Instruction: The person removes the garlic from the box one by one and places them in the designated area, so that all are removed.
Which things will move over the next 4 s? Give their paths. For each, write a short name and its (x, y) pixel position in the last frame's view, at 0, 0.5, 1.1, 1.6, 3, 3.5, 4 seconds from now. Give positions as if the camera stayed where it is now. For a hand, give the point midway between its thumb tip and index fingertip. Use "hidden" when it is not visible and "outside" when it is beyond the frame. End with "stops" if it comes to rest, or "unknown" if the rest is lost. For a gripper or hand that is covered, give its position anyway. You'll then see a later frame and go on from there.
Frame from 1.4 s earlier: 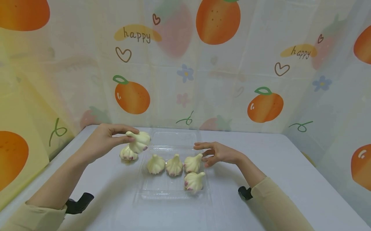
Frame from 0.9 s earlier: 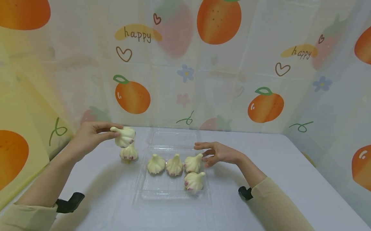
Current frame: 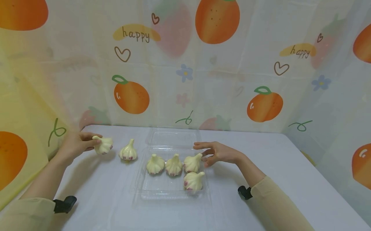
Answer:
white garlic bulb: (104, 146) (104, 152) stops
left hand: (100, 139) (101, 145) (103, 146) (103, 145) (128, 130) (151, 140) (177, 162)

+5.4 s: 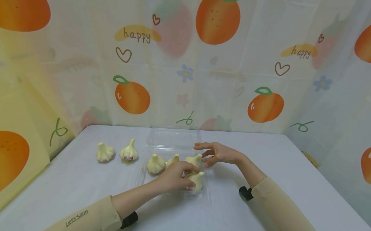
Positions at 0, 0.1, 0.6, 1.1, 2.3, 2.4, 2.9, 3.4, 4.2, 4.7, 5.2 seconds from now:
white garlic bulb with purple marks: (195, 182) (195, 182) (194, 183) (194, 183) (188, 172) (187, 171) (178, 162) (168, 151) (133, 138) (113, 132) (99, 130)
left hand: (194, 178) (193, 179) (193, 179) (194, 178) (188, 165) (187, 164) (178, 155) (166, 145) (128, 130) (107, 126) (94, 124)

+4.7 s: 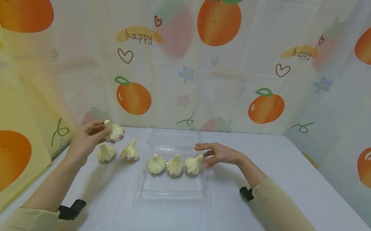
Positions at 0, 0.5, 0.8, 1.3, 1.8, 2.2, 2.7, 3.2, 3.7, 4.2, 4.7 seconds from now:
white garlic bulb with purple marks: (114, 132) (101, 130) (95, 134) (88, 139) (86, 144) (87, 147) (87, 151) (88, 150) stops
left hand: (109, 126) (95, 124) (90, 126) (83, 132) (80, 138) (80, 141) (81, 144) (81, 145) stops

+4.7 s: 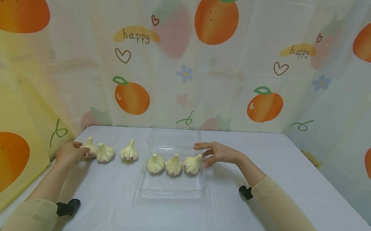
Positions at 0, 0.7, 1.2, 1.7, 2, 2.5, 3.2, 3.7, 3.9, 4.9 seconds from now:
left hand: (81, 147) (78, 139) (81, 131) (102, 126) (116, 127) (136, 133) (155, 147) (156, 153) (155, 155) (154, 157)

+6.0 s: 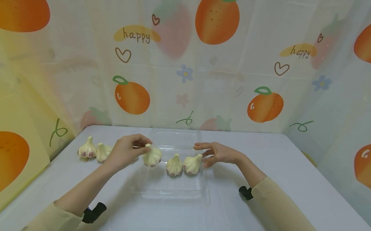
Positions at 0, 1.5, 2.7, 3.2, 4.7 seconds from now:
white garlic bulb: (152, 156) (117, 154) (119, 173) stops
left hand: (148, 147) (111, 144) (118, 163) (119, 166) (149, 149)

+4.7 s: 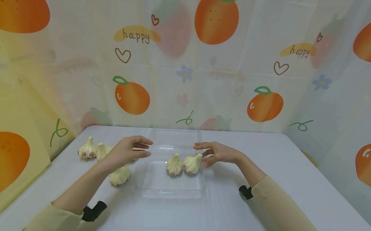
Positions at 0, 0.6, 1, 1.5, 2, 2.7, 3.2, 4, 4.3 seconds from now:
left hand: (149, 149) (168, 152) (172, 155) (173, 157) (173, 161) (172, 165) stops

